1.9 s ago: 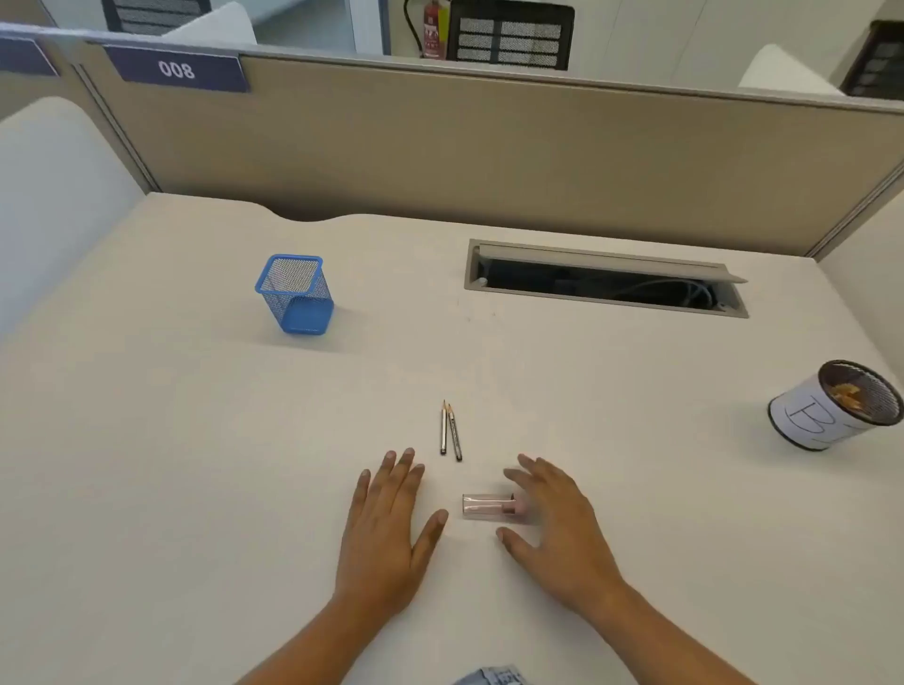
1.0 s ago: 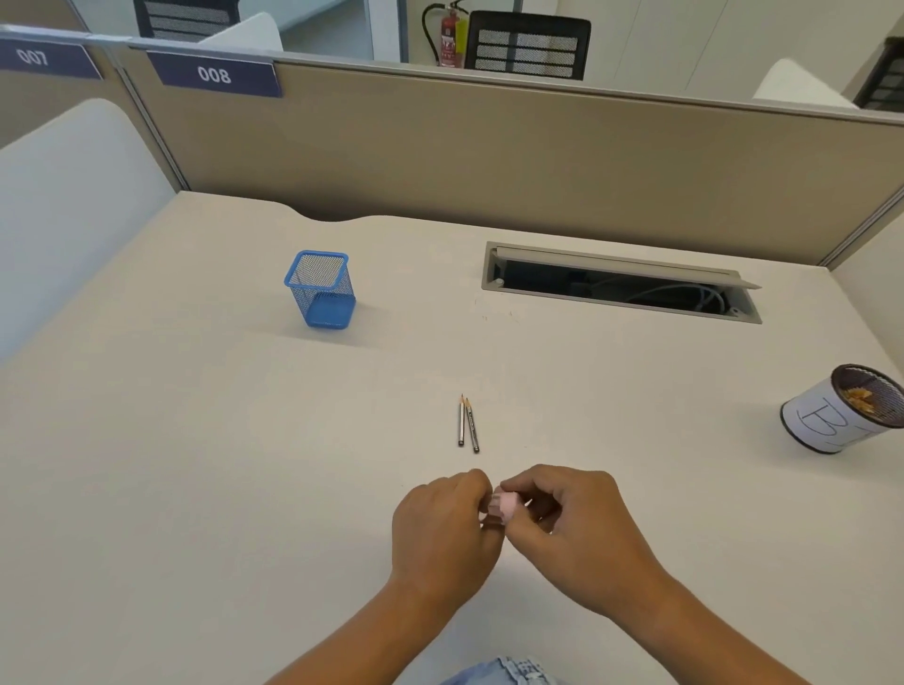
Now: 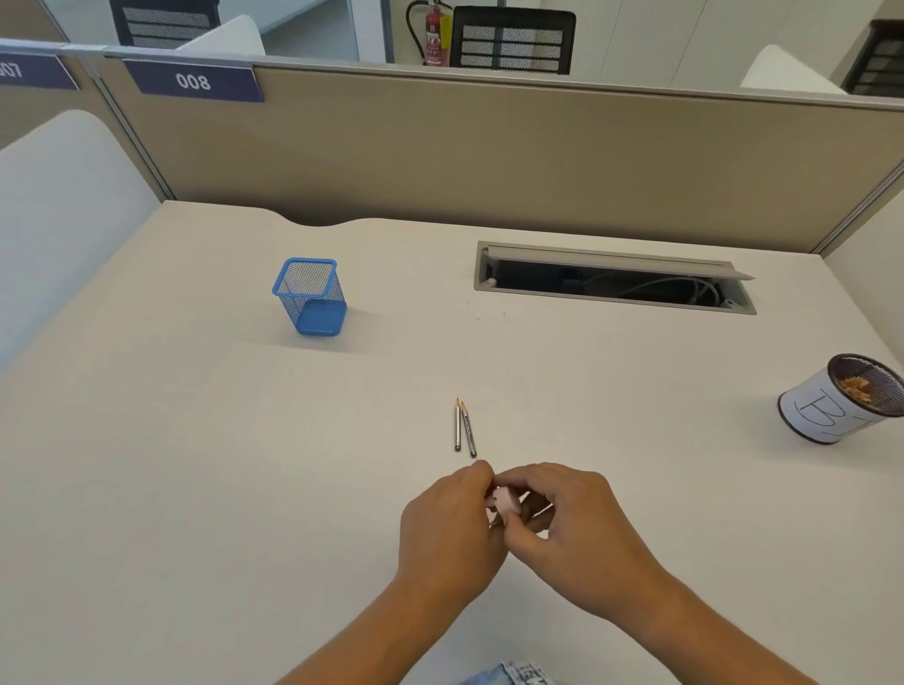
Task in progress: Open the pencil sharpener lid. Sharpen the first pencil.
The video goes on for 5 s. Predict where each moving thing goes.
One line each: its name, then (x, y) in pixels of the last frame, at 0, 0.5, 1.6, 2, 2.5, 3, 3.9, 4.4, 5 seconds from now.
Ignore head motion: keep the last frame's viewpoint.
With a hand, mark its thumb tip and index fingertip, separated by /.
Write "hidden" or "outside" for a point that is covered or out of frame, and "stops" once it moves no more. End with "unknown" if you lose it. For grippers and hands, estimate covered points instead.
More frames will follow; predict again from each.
clear sharpener container: (492, 506) (465, 496) (438, 456) (429, 460) (447, 502) (477, 523) (516, 551) (492, 532) (492, 518)
pink sharpener top with flip lid: (504, 501) (475, 481) (454, 443) (437, 444) (479, 480) (514, 509) (551, 536) (542, 522) (554, 499)
short striped pencil: (469, 429) (469, 429) (469, 429) (492, 417) (547, 483) (544, 508) (566, 540) (575, 524) (598, 498)
left hand: (512, 504)/(493, 505) (486, 487)/(472, 495) (457, 455)/(456, 431) (432, 451)/(448, 436) (485, 505)/(491, 484) (508, 530)/(526, 490) (525, 550)/(540, 509) (529, 556)/(535, 519) (531, 536)/(538, 491)
right hand: (504, 506)/(484, 493) (469, 476)/(467, 467) (471, 434)/(488, 423) (499, 433)/(494, 426) (553, 493)/(530, 485) (561, 513)/(548, 496) (557, 508)/(609, 583) (585, 525)/(581, 515) (591, 505)/(583, 504)

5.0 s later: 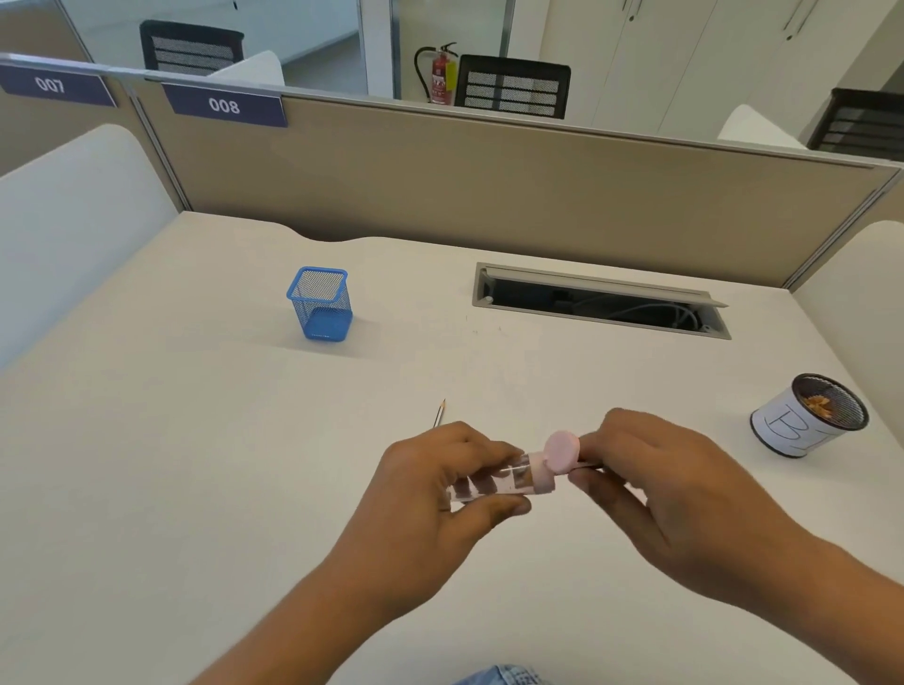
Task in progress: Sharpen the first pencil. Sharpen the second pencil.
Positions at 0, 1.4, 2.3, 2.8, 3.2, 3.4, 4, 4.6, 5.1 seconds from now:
clear sharpener container: (492, 482) (514, 482) (491, 468) (495, 470) (513, 475) (501, 469) (515, 481) (473, 467) (466, 486)
pink sharpener top with flip lid: (545, 469) (551, 480) (541, 457) (544, 460) (551, 473) (544, 463) (546, 482) (491, 449) (480, 469)
short striped pencil: (583, 465) hidden hidden (580, 450) (583, 450) (584, 451) (555, 444) (537, 440) (533, 441)
left hand: (526, 494)/(532, 456) (519, 482)/(527, 440) (523, 481)/(525, 437) (525, 483)/(529, 444) (526, 483)/(528, 445) (520, 479)/(522, 441) (513, 477)/(517, 443) (496, 467)/(498, 447) (485, 485)/(481, 464)
right hand: (577, 467)/(570, 471) (559, 471)/(595, 511) (568, 454)/(568, 458) (559, 465)/(553, 469) (543, 459)/(579, 495) (543, 455)/(560, 484) (551, 465)/(604, 502) (541, 452)/(540, 457) (534, 455)/(536, 452)

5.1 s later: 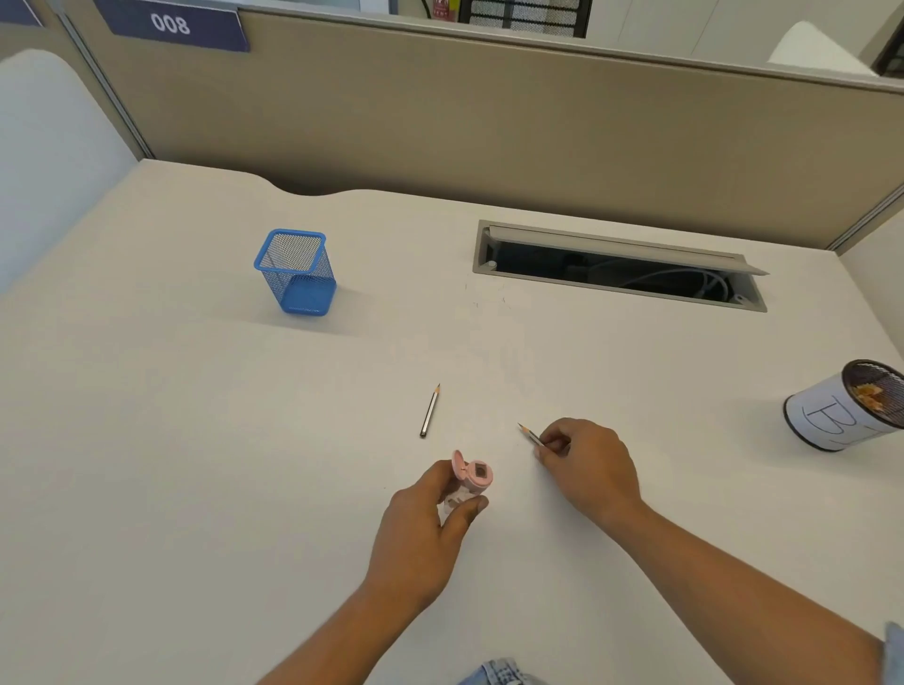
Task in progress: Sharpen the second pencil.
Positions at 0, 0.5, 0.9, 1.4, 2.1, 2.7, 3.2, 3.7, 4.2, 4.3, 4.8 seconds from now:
clear sharpener container: (459, 496) (445, 503) (418, 518) (413, 529) (476, 558) (485, 593) (496, 593) (509, 585) (504, 562) (523, 566) (495, 551)
pink sharpener top with flip lid: (476, 476) (458, 484) (429, 495) (428, 504) (514, 548) (533, 574) (540, 600) (556, 590) (558, 558) (564, 569) (541, 538)
short striped pencil: (429, 411) (429, 411) (429, 411) (455, 441) (588, 569) (587, 599) hidden hidden hidden hidden (579, 548)
left hand: (481, 495)/(478, 470) (463, 504)/(467, 488) (435, 513)/(442, 493) (433, 522)/(442, 500) (506, 565)/(519, 535) (523, 610)/(517, 557) (510, 608)/(517, 558) (529, 597)/(531, 549) (532, 576)/(536, 528) (527, 571)/(536, 525) (538, 572)/(542, 526)
right hand: (538, 450)/(540, 448) (580, 384)/(575, 388) (449, 421)/(440, 405) (464, 441)/(459, 434) (576, 564)/(560, 562) (570, 583)/(545, 572) (549, 589)/(566, 647) (563, 569)/(610, 622) (567, 539)/(588, 590) (570, 544)/(608, 584) (577, 534)/(576, 517)

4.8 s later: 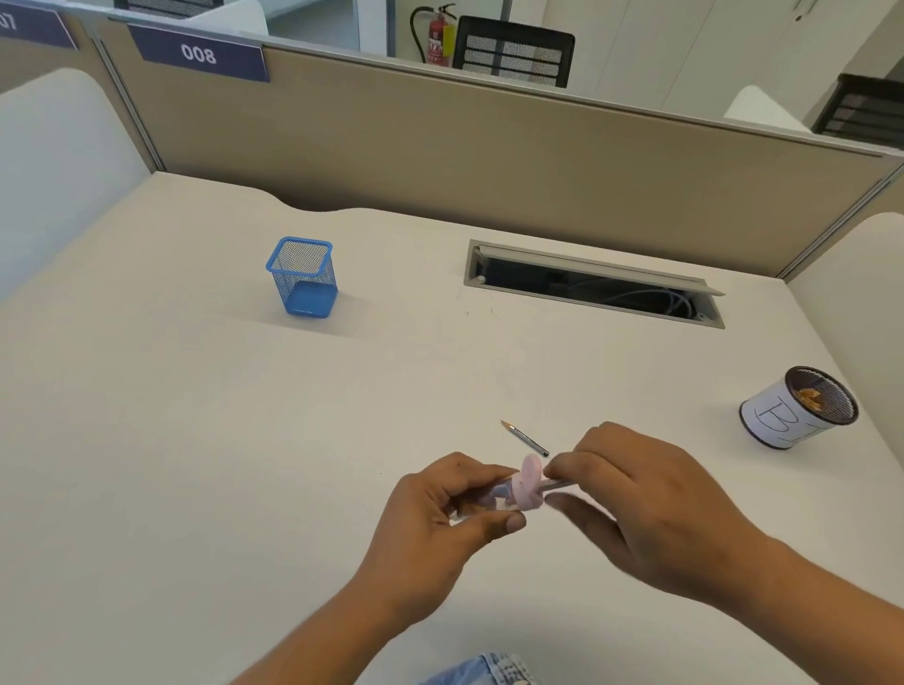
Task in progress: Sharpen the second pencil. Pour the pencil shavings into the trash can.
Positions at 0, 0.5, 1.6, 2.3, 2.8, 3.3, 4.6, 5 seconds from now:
clear sharpener container: (487, 499) (496, 502) (497, 496) (492, 477) (487, 472) (443, 455) (491, 474) (497, 485)
pink sharpener top with flip lid: (527, 487) (536, 503) (530, 500) (525, 480) (525, 475) (471, 433) (513, 455) (519, 473)
short striped pencil: (558, 484) hidden hidden hidden hidden (524, 447) hidden (500, 448)
left hand: (524, 517)/(528, 476) (512, 508)/(519, 468) (498, 497)/(509, 460) (498, 480)/(502, 443) (502, 479)/(509, 443) (469, 448)/(476, 428) (510, 477)/(521, 452) (514, 497)/(530, 465)
right hand: (557, 482)/(556, 473) (534, 499)/(577, 533) (535, 489)/(565, 517) (533, 456)/(567, 507) (533, 455)/(560, 508) (532, 452)/(531, 463) (515, 430)/(500, 407) (528, 444)/(524, 434)

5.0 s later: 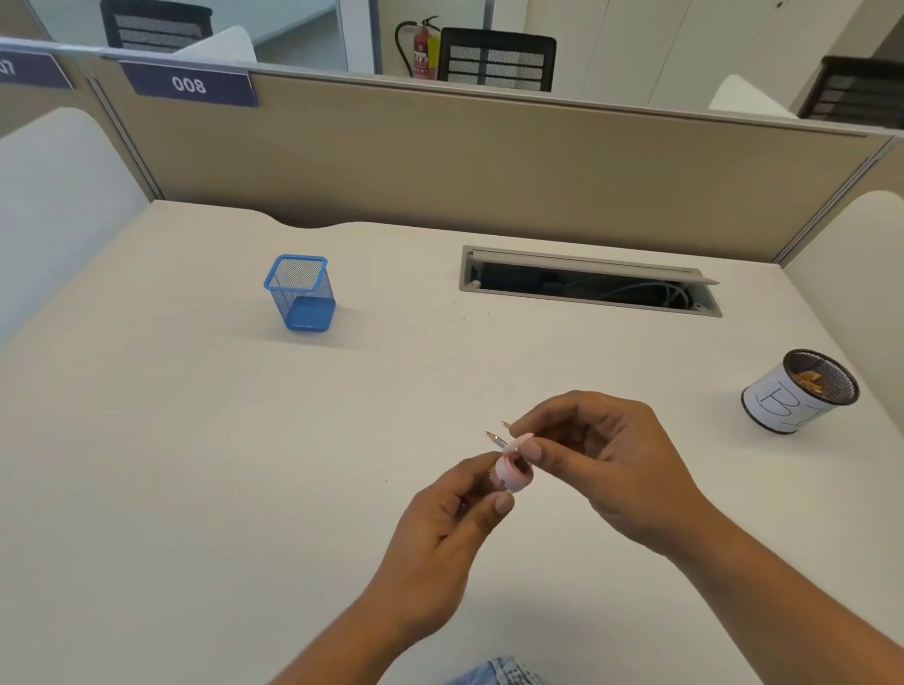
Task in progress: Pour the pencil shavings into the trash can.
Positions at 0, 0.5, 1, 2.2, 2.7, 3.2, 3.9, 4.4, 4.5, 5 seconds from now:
clear sharpener container: (494, 482) (476, 486) (455, 496) hidden hidden hidden (706, 394) (741, 368) (758, 365) (826, 359)
pink sharpener top with flip lid: (514, 469) (491, 471) (479, 462) hidden hidden hidden (713, 425) (706, 444) stops
left hand: (511, 493)/(525, 460) (489, 483)/(514, 500) (402, 437)/(487, 447) (730, 460)/(724, 475) (724, 462)/(740, 475) (706, 436)/(715, 452) (707, 408)/(705, 394) (746, 378)/(746, 356) (763, 375)/(760, 351) (839, 364)/(825, 356)
right hand: (520, 439)/(517, 430) (493, 480)/(495, 483) (474, 474)/(477, 470) (735, 417)/(758, 459) (759, 411)/(770, 447) (740, 391)/(756, 426) (704, 413)/(705, 426) (690, 438)/(697, 445) (693, 438)/(697, 445) (697, 437)/(705, 444)

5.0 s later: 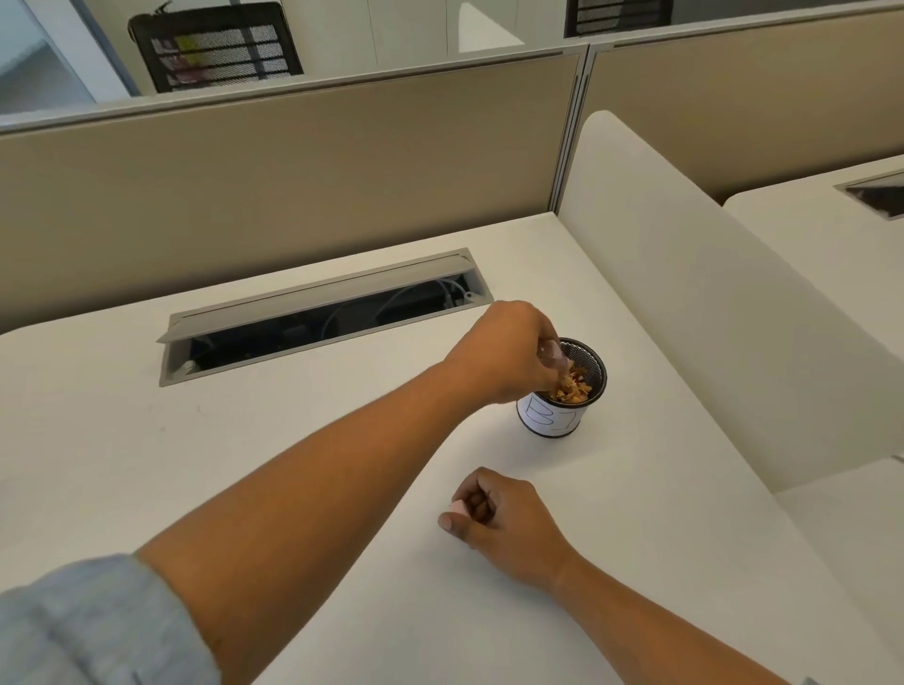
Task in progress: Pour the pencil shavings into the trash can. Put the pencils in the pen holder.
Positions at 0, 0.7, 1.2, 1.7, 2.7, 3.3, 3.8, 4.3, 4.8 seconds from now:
clear sharpener container: (552, 359) (464, 413) outside outside outside outside outside outside outside
pink sharpener top with flip lid: (460, 510) (454, 510) outside outside outside outside outside outside outside
left hand: (562, 365)/(554, 353) (472, 431)/(476, 391) outside/(214, 672) outside outside outside outside outside outside
right hand: (437, 514)/(458, 509) (438, 516)/(442, 495) outside/(290, 657) outside outside outside outside outside outside

